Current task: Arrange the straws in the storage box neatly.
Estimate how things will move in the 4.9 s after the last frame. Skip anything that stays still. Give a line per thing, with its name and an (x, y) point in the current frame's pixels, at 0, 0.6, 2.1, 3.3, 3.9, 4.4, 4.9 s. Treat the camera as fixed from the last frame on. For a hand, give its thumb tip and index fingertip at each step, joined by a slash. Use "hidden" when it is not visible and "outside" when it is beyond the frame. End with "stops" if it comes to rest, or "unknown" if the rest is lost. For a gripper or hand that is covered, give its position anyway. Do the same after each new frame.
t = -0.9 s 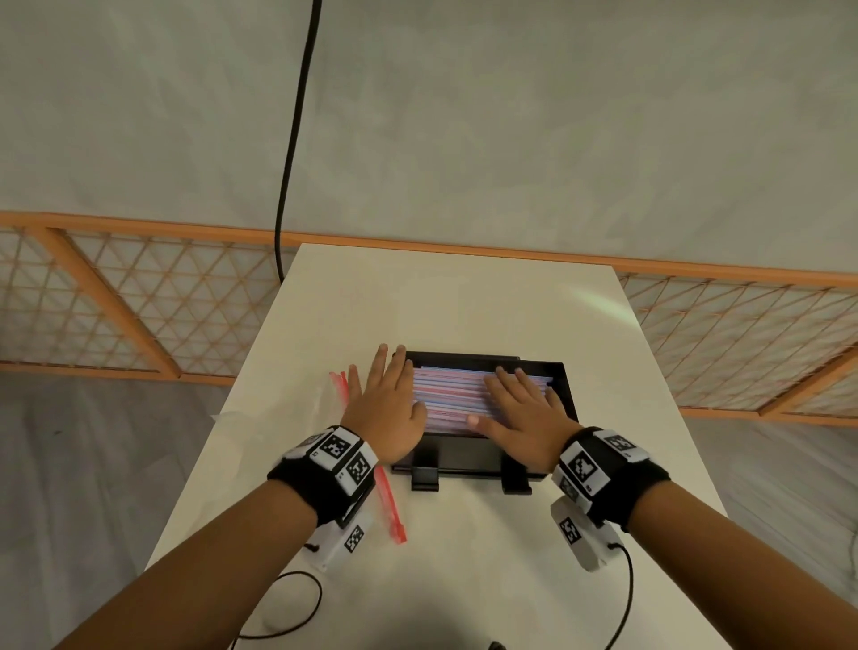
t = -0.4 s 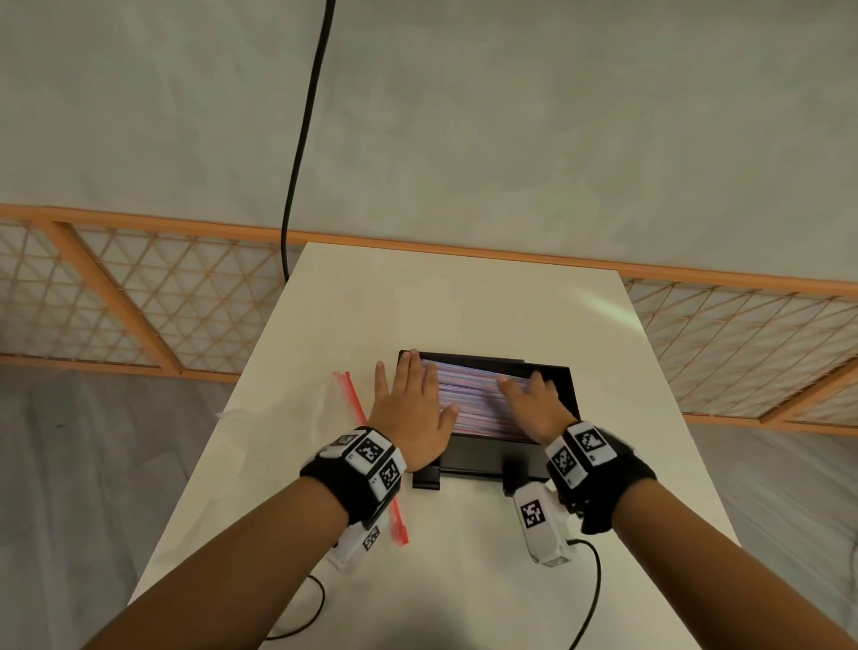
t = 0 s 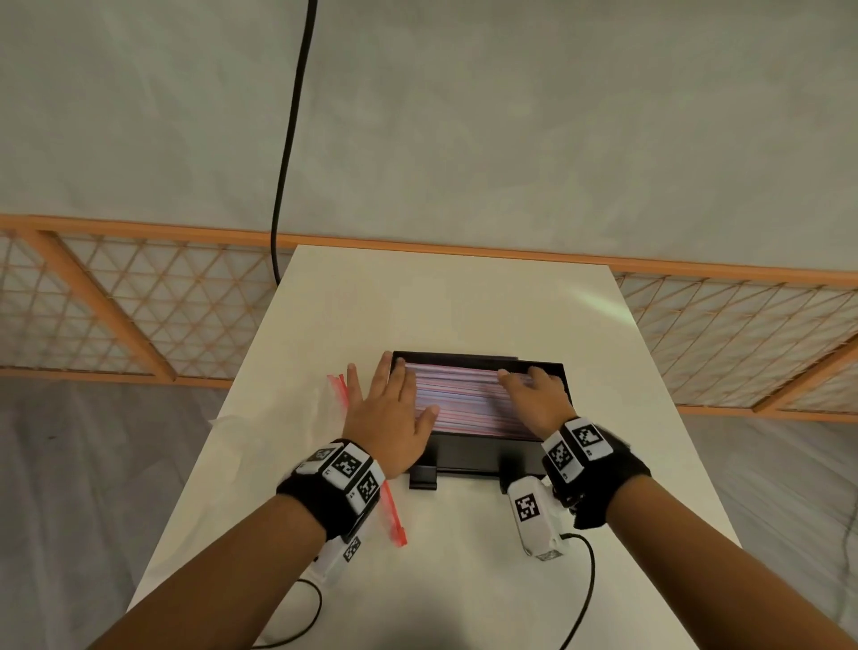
left hand: (437, 402)/(412, 366) (443, 410)/(435, 375) (442, 411)/(433, 373) (475, 446)/(432, 373) stops
right hand: (498, 370)/(530, 370) (486, 411)/(499, 395) (461, 423)/(466, 395) unknown

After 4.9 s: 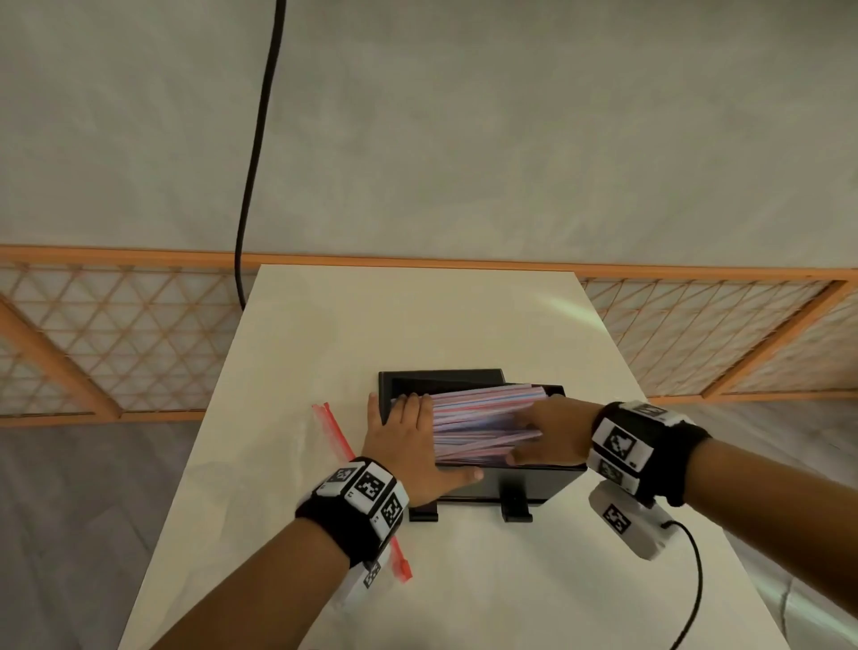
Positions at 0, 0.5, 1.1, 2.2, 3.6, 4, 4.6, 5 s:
left hand: (483, 470)/(427, 392) (495, 477)/(454, 398) (474, 484)/(419, 413) (487, 450)/(463, 410) (394, 446)/(413, 397) (383, 440)/(407, 396) (446, 440)/(401, 396) (402, 406)/(386, 402)
right hand: (507, 455)/(516, 440) (503, 469)/(517, 415) (557, 448)/(593, 415) (490, 436)/(503, 404) (569, 432)/(557, 394) (561, 439)/(547, 398) (520, 453)/(505, 415) (529, 421)/(543, 391)

